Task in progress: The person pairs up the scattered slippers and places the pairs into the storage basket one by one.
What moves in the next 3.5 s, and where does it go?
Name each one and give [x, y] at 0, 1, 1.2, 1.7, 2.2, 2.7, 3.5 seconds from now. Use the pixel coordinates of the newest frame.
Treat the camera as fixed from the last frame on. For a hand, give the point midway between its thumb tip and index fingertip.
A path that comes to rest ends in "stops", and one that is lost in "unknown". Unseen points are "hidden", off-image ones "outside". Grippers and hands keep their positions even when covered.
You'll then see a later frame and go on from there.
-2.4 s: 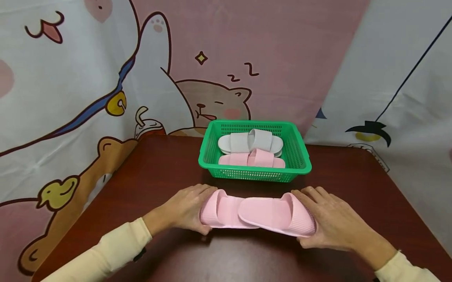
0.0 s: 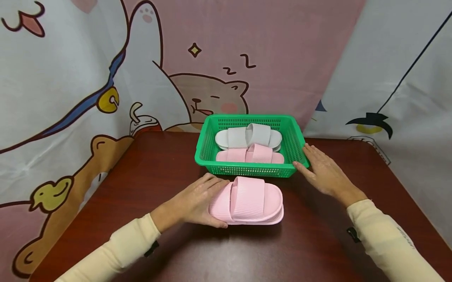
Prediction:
pink slipper: [237, 206] [246, 137] [246, 139] [246, 147] [246, 145] [245, 132] [241, 131]
pink slipper: [251, 199] [254, 128] [253, 130] [254, 142] [254, 139] [251, 125] [250, 125]
left hand: [233, 204] [243, 139] [242, 141] [242, 148] [243, 144] [240, 131] [241, 134]

